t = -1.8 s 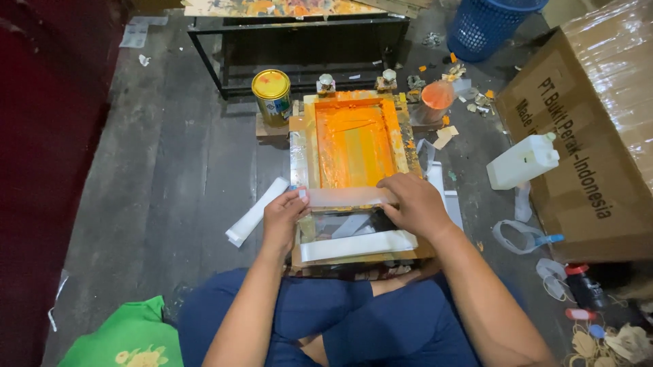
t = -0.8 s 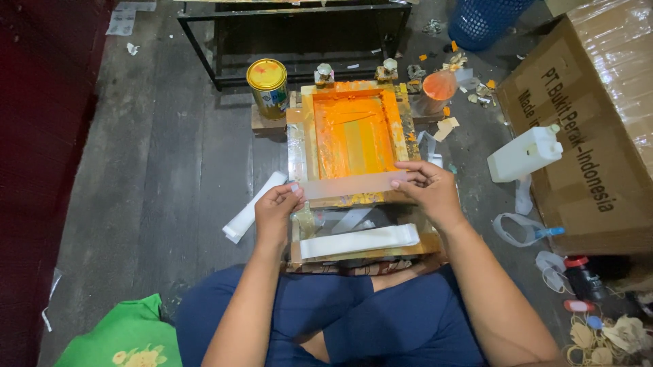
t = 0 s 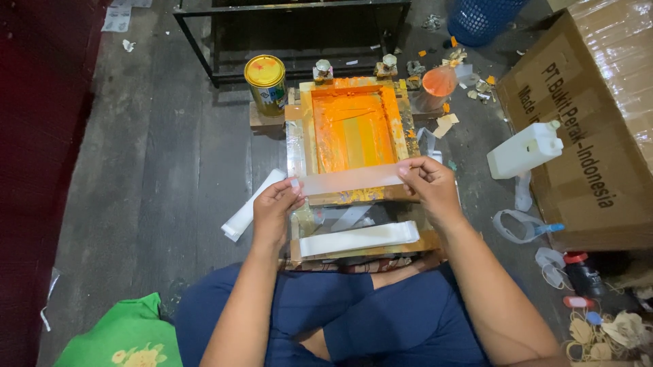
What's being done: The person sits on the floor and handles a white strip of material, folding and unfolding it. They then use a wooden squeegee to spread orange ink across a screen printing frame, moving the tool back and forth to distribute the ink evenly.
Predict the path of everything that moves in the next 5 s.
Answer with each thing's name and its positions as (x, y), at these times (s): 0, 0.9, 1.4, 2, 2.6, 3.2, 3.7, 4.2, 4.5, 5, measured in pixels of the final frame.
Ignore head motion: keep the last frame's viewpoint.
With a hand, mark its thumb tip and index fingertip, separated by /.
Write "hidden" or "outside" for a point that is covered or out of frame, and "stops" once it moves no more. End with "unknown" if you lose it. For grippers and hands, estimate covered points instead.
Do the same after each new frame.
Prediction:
translucent white strip: (352, 179) (370, 187) (395, 205) (381, 202) (356, 200) (320, 193) (318, 191) (320, 189) (320, 187) (305, 198)
left hand: (298, 188)/(295, 180) (315, 199)/(311, 190) (340, 217)/(334, 206) (327, 208)/(326, 201) (304, 202)/(306, 193) (271, 194)/(273, 184) (271, 191)/(271, 181) (272, 189)/(272, 180) (282, 187)/(282, 175) (324, 207)/(327, 193)
right hand: (400, 171)/(401, 165) (360, 199)/(363, 201) (337, 210)/(335, 201) (346, 204)/(341, 198) (352, 200)/(350, 192) (363, 193)/(359, 184) (366, 190)/(362, 182) (369, 188)/(366, 180) (370, 187)/(368, 179) (353, 203)/(354, 195)

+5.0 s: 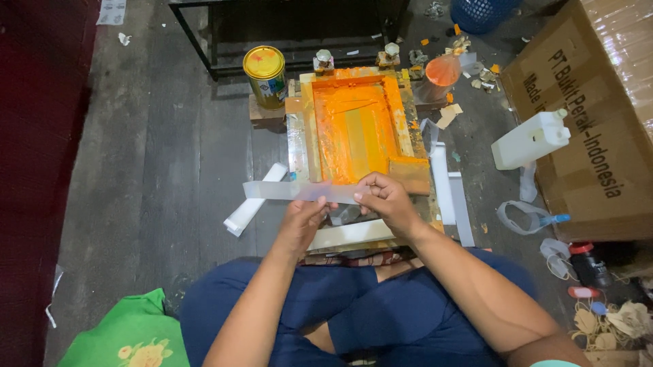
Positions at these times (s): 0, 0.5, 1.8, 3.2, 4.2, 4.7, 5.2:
translucent white strip: (306, 192) (308, 187) (335, 174) (343, 173) (344, 170) (347, 170) (375, 183)
left hand: (326, 201)/(329, 187) (311, 190)/(314, 180) (284, 178)/(279, 171) (287, 181)/(285, 176) (291, 181)/(286, 170) (292, 181)/(287, 170) (314, 191)/(310, 179)
right hand: (355, 196)/(356, 189) (357, 193)/(359, 186) (384, 169)/(383, 165) (399, 172)/(388, 164) (385, 169)/(394, 150) (390, 168)/(390, 148) (365, 187)/(361, 172)

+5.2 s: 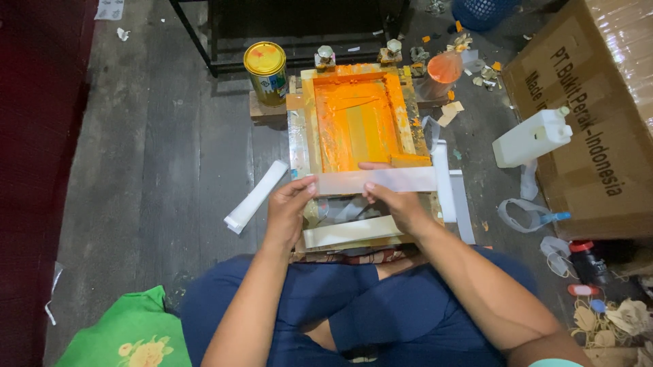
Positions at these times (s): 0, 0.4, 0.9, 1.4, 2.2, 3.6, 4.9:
translucent white strip: (377, 180) (401, 196) (402, 197) (386, 194) (346, 187) (324, 180) (302, 201)
left hand: (315, 188)/(311, 176) (337, 203)/(335, 190) (342, 206)/(339, 194) (329, 193)/(326, 185) (293, 180)/(286, 175) (276, 176)/(265, 171) (333, 199)/(336, 183)
right hand: (366, 184)/(362, 169) (349, 196)/(345, 180) (349, 199)/(346, 185) (351, 195)/(348, 181) (357, 192)/(353, 175) (371, 180)/(367, 169) (351, 201)/(349, 191)

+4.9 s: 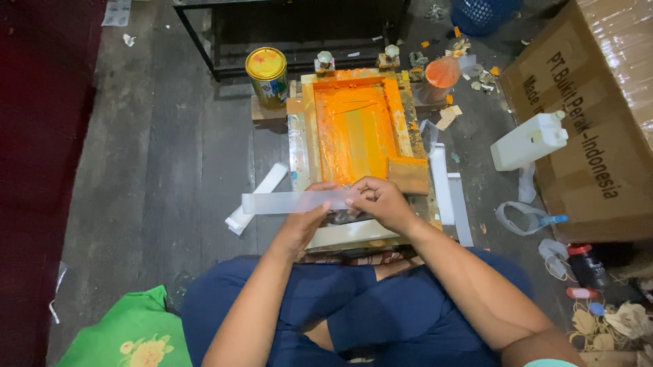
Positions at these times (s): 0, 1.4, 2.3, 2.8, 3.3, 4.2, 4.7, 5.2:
translucent white strip: (301, 202) (355, 197) (372, 215) (379, 246) (358, 256) (360, 227) (364, 175) (367, 174)
wooden screen printing frame with orange ink: (358, 131) (358, 131) (358, 131) (358, 131) (357, 132) (363, 114) (365, 106) (365, 107)
left hand: (331, 200)/(335, 185) (310, 208)/(306, 191) (369, 264)/(359, 237) (375, 275)/(365, 243) (356, 275)/(345, 246) (356, 243)/(345, 220) (362, 202)/(345, 187) (381, 217)/(364, 196)
right hand: (349, 202)/(347, 193) (392, 194)/(385, 179) (372, 171)/(368, 143) (388, 194)/(386, 156) (392, 189)/(387, 163) (401, 156)/(412, 136) (399, 143)/(412, 117) (399, 143)/(411, 117)

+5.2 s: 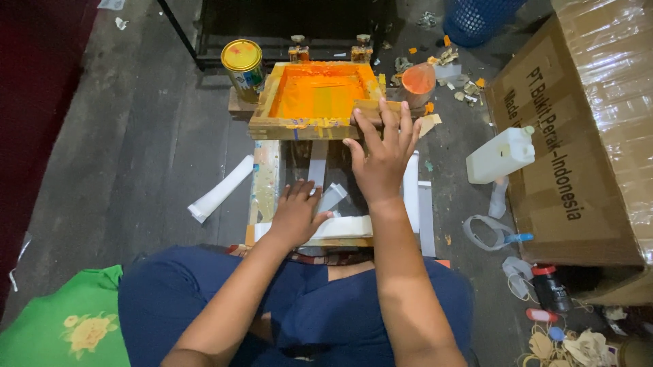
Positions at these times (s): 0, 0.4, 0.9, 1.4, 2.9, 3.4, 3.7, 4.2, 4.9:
wooden screen printing frame with orange ink: (317, 100) (318, 101) (320, 102) (316, 111) (319, 129) stops
wooden squeegee: (382, 112) (382, 112) (382, 112) (382, 112) (331, 134) (324, 151) (323, 169) (321, 132) (319, 170)
left hand: (331, 213)/(320, 191) (338, 213)/(323, 188) (342, 221)/(329, 195) (313, 229)/(310, 201) (285, 199)/(279, 151) (286, 196)/(286, 179) (283, 196)/(280, 166) (281, 200)/(280, 144) (277, 193)/(281, 173)
right hand: (346, 138)/(354, 112) (346, 140)/(354, 113) (344, 141)/(354, 115) (343, 160)/(353, 129) (338, 141)/(326, 128) (328, 163)/(319, 147) (334, 176)/(327, 177) (324, 140)/(318, 131) (331, 176)/(313, 167)

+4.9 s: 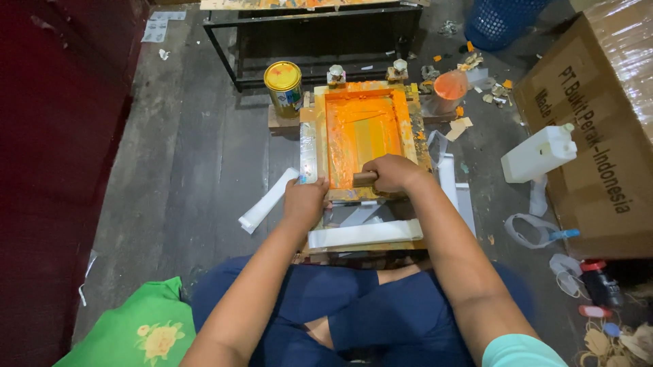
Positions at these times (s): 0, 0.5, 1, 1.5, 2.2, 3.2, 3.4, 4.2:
wooden squeegee: (372, 178) (367, 135) (367, 149) (367, 155) (371, 142) (371, 176) (368, 155) (368, 178)
left hand: (325, 203)/(327, 183) (322, 197)/(328, 156) (316, 188)/(326, 165) (316, 195)/(322, 174) (320, 189)/(327, 154) (323, 205)/(327, 179) (326, 205)/(326, 167) (324, 206)/(325, 174)
right hand: (384, 184)/(364, 176) (374, 145)/(362, 138) (372, 162)/(362, 151) (370, 163)/(355, 147) (376, 151)/(374, 151) (380, 183)/(360, 176) (376, 164)/(359, 157) (376, 190)/(362, 175)

